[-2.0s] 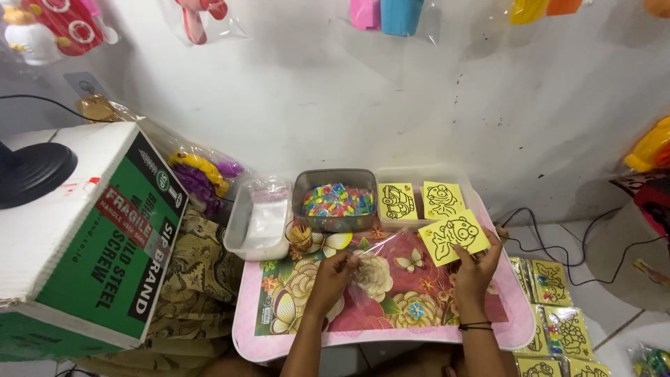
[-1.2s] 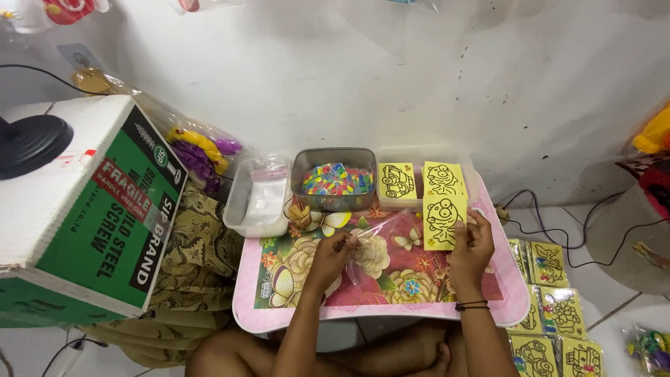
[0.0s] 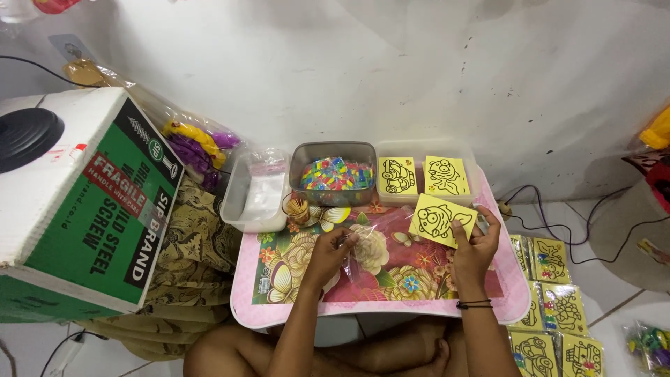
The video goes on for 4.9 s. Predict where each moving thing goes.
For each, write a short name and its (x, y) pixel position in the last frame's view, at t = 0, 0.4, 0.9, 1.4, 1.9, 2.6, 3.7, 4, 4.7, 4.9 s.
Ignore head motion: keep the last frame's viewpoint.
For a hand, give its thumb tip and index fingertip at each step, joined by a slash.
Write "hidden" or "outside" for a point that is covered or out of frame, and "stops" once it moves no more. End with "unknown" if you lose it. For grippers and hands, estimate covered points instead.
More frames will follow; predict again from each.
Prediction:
yellow fish picture card: (443, 221) (441, 226) (432, 234) (426, 237) (422, 236) (414, 234) (399, 236) (396, 237) (387, 245) (385, 242)
clear plastic sleeve: (379, 241) (379, 242) (378, 243) (381, 243) (384, 242) (390, 239) (397, 237) (397, 238) stops
right hand: (456, 221)/(484, 207) (457, 222)/(478, 207) (451, 223)/(461, 208) (428, 230)/(449, 206) (421, 238)/(445, 206) (434, 231)/(441, 204) (432, 234)/(437, 208) (426, 236)/(432, 210) (425, 240)/(430, 211) (422, 240)/(428, 212)

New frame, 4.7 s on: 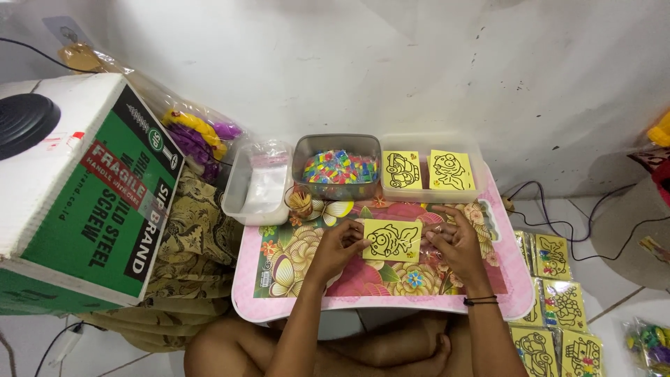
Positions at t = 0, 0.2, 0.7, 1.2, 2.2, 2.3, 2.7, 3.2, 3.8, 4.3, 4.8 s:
yellow fish picture card: (390, 240) (388, 237) (384, 237) (386, 239) (383, 242) (382, 243) (383, 239) (376, 238) (372, 233) (366, 244) (348, 243)
clear plastic sleeve: (400, 240) (399, 238) (396, 238) (398, 239) (395, 245) (395, 245) (395, 241) (391, 239) (387, 232) (379, 245) (375, 238)
left hand: (367, 242)/(365, 234) (365, 238)/(363, 232) (364, 234)/(361, 229) (362, 236)/(360, 232) (362, 233)/(363, 230) (362, 233)/(363, 229) (361, 231)/(363, 228) (358, 232)/(356, 228) (354, 230)/(352, 224) (344, 235)/(346, 228) (336, 233)/(333, 250)
right hand: (429, 236)/(435, 207) (426, 236)/(432, 207) (422, 240)/(427, 209) (417, 246)/(426, 208) (420, 245)/(424, 208) (420, 245)/(422, 208) (423, 239)/(425, 206) (431, 233)/(430, 207) (448, 219)/(453, 204) (318, 222)/(302, 200) (305, 215)/(298, 207)

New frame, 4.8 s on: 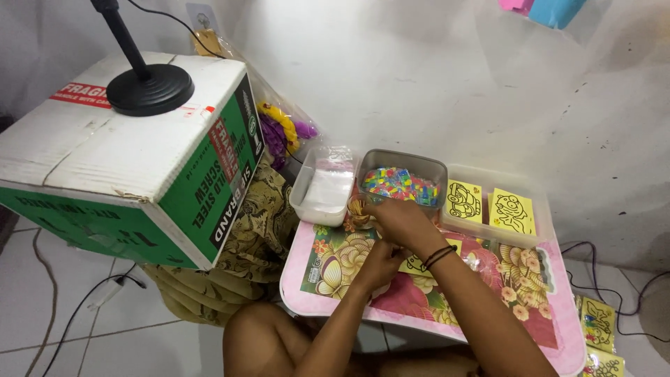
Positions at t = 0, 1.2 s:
yellow fish picture card: (421, 262) (440, 259)
left hand: (409, 249)/(405, 265) (424, 251)/(422, 245)
right hand: (376, 225)/(369, 216) (550, 258)/(555, 254)

